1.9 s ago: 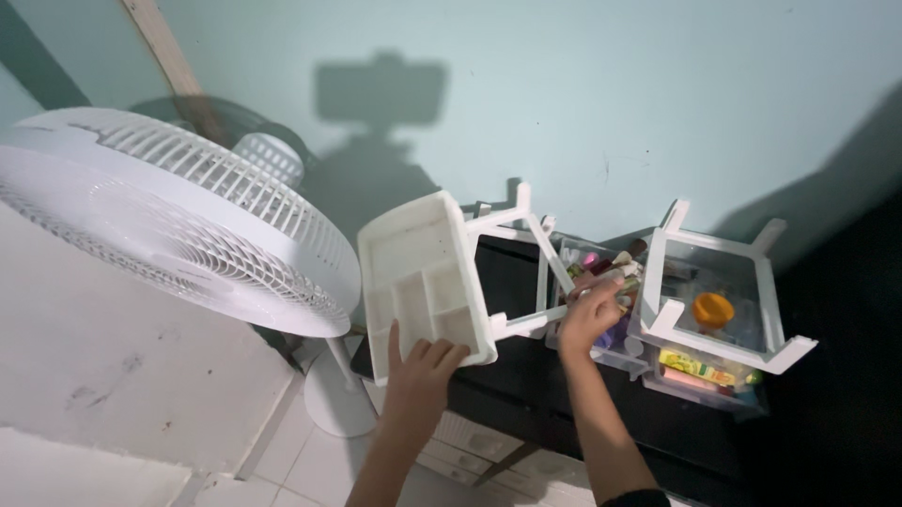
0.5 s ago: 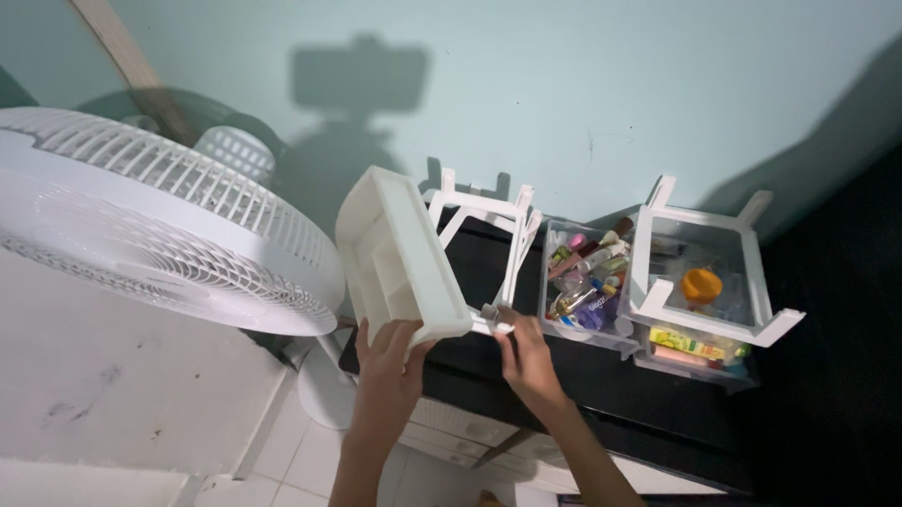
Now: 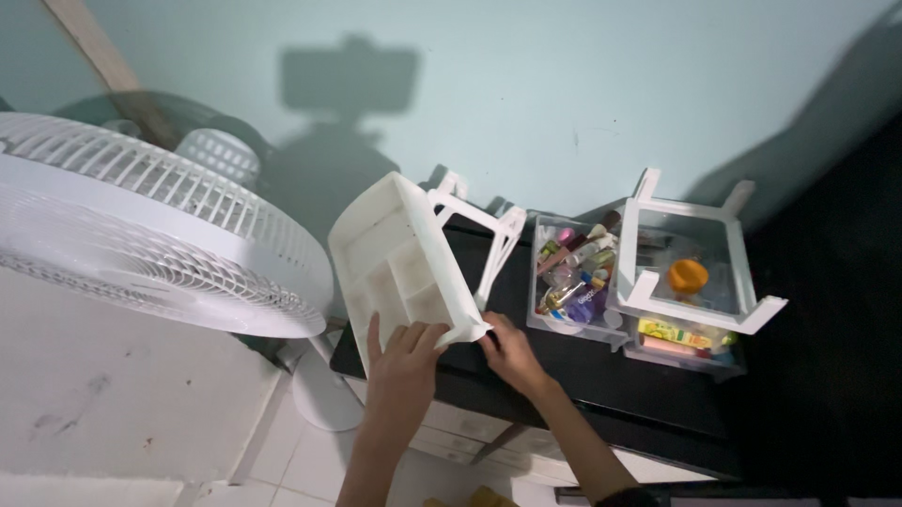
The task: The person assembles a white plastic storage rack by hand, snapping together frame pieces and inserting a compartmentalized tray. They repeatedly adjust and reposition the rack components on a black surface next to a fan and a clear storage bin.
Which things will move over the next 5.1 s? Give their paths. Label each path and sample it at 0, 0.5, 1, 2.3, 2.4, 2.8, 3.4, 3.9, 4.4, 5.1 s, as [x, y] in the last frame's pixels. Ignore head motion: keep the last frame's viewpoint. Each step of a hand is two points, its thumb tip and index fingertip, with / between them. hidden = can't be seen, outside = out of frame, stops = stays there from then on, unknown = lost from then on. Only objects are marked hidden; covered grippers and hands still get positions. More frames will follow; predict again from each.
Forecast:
white compartment tray: [403, 270] [447, 248] [465, 252] [428, 234] stops
white plastic rack frame: [472, 253] [513, 221] [443, 267] stops
left hand: [441, 346]/[445, 329] [491, 335]/[500, 320] [512, 284]/[517, 269] [550, 238]/[547, 233] [562, 230]/[560, 219] [640, 215]/[655, 196] [826, 290]/[830, 257] outside outside outside
right hand: [477, 335]/[476, 316] [486, 345]/[480, 328] [537, 345]/[532, 316] [629, 248]/[631, 211] [652, 230]/[665, 187] [802, 229]/[778, 177] outside outside outside outside

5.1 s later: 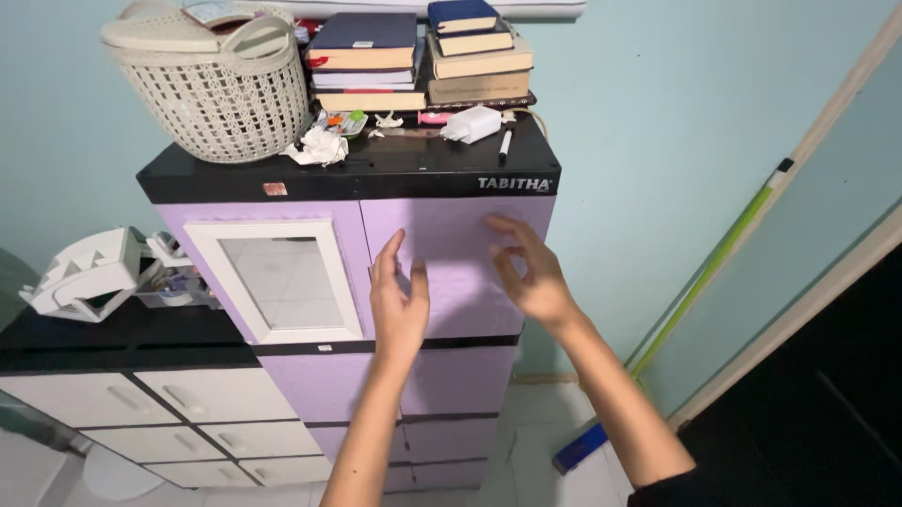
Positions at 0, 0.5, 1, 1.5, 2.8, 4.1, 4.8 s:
cream woven lidded basket: [218, 87] [218, 87] [218, 87] [230, 66] outside outside [124, 104]
left hand: [418, 265]/[400, 234] [411, 270]/[404, 241] [268, 221]/[247, 186] [314, 131]/[180, 11] [83, 250]/outside [38, 185]/outside [214, 175]/[60, 42]
right hand: [497, 251]/[492, 221] [469, 261]/[470, 226] [412, 260]/[399, 221] [369, 122]/[383, 57] [124, 242]/[155, 182] [58, 165]/[82, 91] [225, 153]/[258, 97]

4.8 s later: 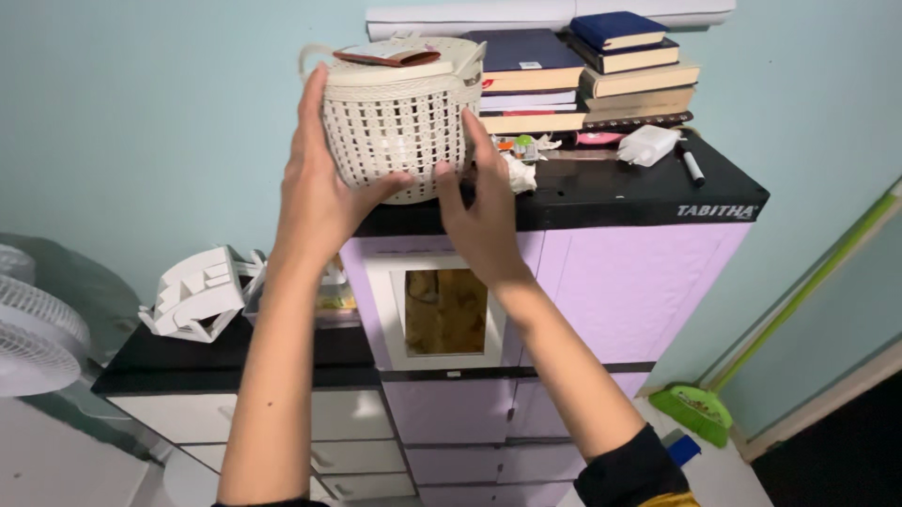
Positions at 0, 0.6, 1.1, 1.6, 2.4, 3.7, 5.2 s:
white compartment tray: [197, 290] [197, 290] [197, 290] [158, 189] [164, 212] [118, 204] [183, 175]
white plastic rack frame: [218, 315] [218, 315] [218, 315] [218, 315] [218, 315] [215, 265] [263, 302]
white plastic rack frame: [169, 321] [169, 321] [169, 321] [169, 321] [169, 321] [169, 321] [254, 303]
cream woven lidded basket: [400, 123] [407, 96] [407, 96] hidden hidden hidden hidden
left hand: [412, 186]/[316, 66] [321, 192]/[229, 129] [268, 275]/[261, 260] [258, 281]/[246, 264] [202, 296]/[202, 284] [165, 309]/[171, 286] [241, 314]/[213, 310]
right hand: [439, 165]/[469, 111] [380, 237]/[385, 211] [394, 269]/[393, 257] [321, 282]/[320, 273] [278, 271]/[273, 260] [269, 281]/[267, 282] [291, 222]/[297, 207]

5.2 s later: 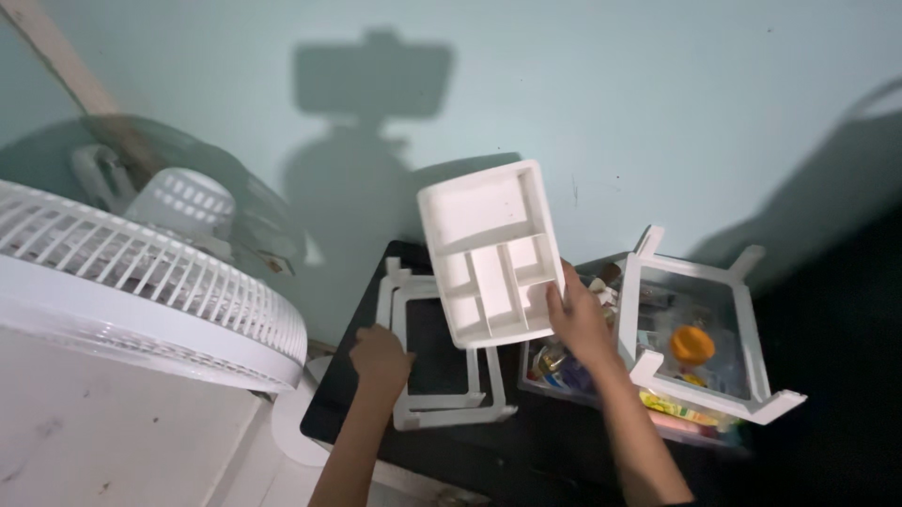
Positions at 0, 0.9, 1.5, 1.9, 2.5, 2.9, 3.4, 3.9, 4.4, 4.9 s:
white compartment tray: [492, 255] [444, 321] [434, 324] [431, 325] [433, 323] [437, 321] [438, 322] [452, 316] [461, 310] [461, 310]
white plastic rack frame: [451, 355] [454, 380] stops
white plastic rack frame: [430, 341] [417, 366] stops
left hand: [415, 356]/[378, 337] [389, 394]/[367, 344] [380, 381]/[363, 346] [380, 367]/[364, 343] [381, 365]/[372, 339] [383, 366]/[375, 341] [370, 369]/[377, 339] [388, 366]/[366, 342] [485, 342]/[496, 320] [657, 383]/[647, 360]
right hand: [548, 285]/[554, 255] [475, 264]/[461, 256] [459, 270]/[454, 241] [407, 317]/[397, 309] [401, 357]/[383, 341] [391, 332]/[369, 301] [406, 342]/[416, 334] [431, 330]/[440, 325] [574, 276]/[568, 281] [672, 296]/[670, 294]

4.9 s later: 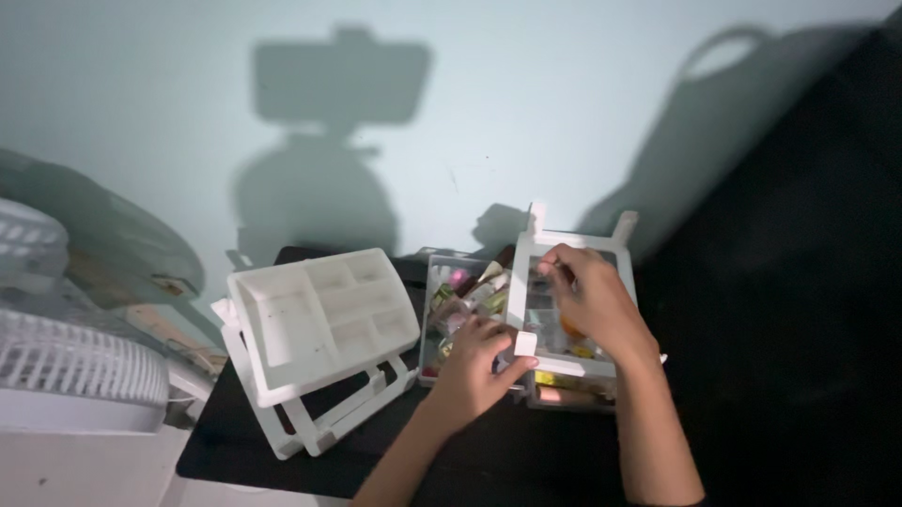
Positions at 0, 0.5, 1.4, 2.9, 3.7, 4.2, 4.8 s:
white compartment tray: [324, 318] [324, 318] [338, 326] [270, 260] [246, 268] [265, 279] [301, 310]
white plastic rack frame: [344, 380] [344, 380] [344, 380] [367, 370] [412, 298] [385, 331] [359, 365]
left hand: [536, 364]/[529, 341] [545, 354]/[535, 339] [304, 323]/[263, 300] [202, 306]/[167, 283] [190, 318]/[147, 294] [204, 327]/[164, 303] [238, 347]/[206, 322]
right hand: [545, 274]/[546, 273] [562, 277]/[559, 275] [419, 294]/[432, 301] [396, 329]/[406, 329] [452, 275]/[468, 277] [422, 308]/[434, 309] [408, 299]/[412, 271]

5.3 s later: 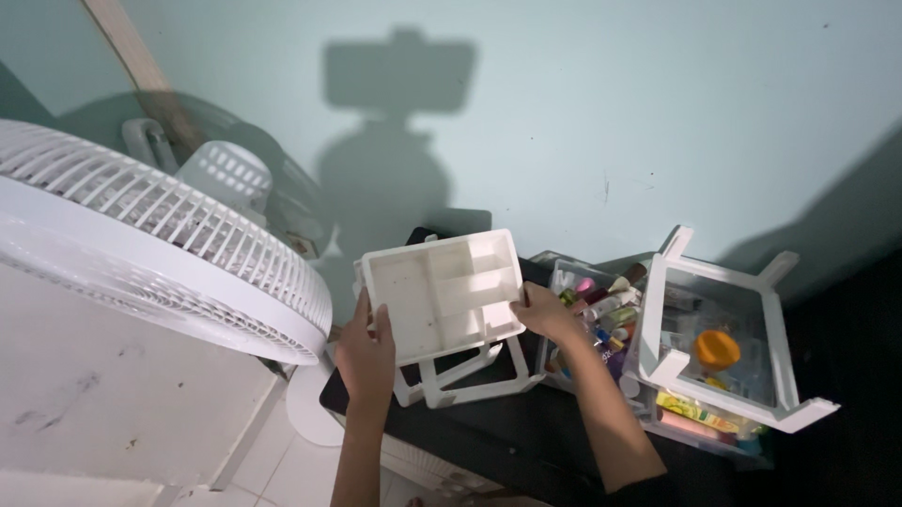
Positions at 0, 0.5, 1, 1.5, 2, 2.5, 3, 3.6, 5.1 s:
left hand: [385, 309]/[366, 290] [390, 353]/[377, 326] [407, 375]/[383, 355] [375, 358]/[372, 346] [373, 326]/[353, 300] [380, 325]/[362, 300] stops
right hand: [512, 304]/[519, 301] [515, 305]/[522, 293] [506, 303]/[519, 296] [452, 296]/[454, 296] [397, 307]/[404, 267] [388, 340]/[378, 289] [407, 343]/[395, 284] [407, 345]/[388, 284] [395, 304]/[408, 305]

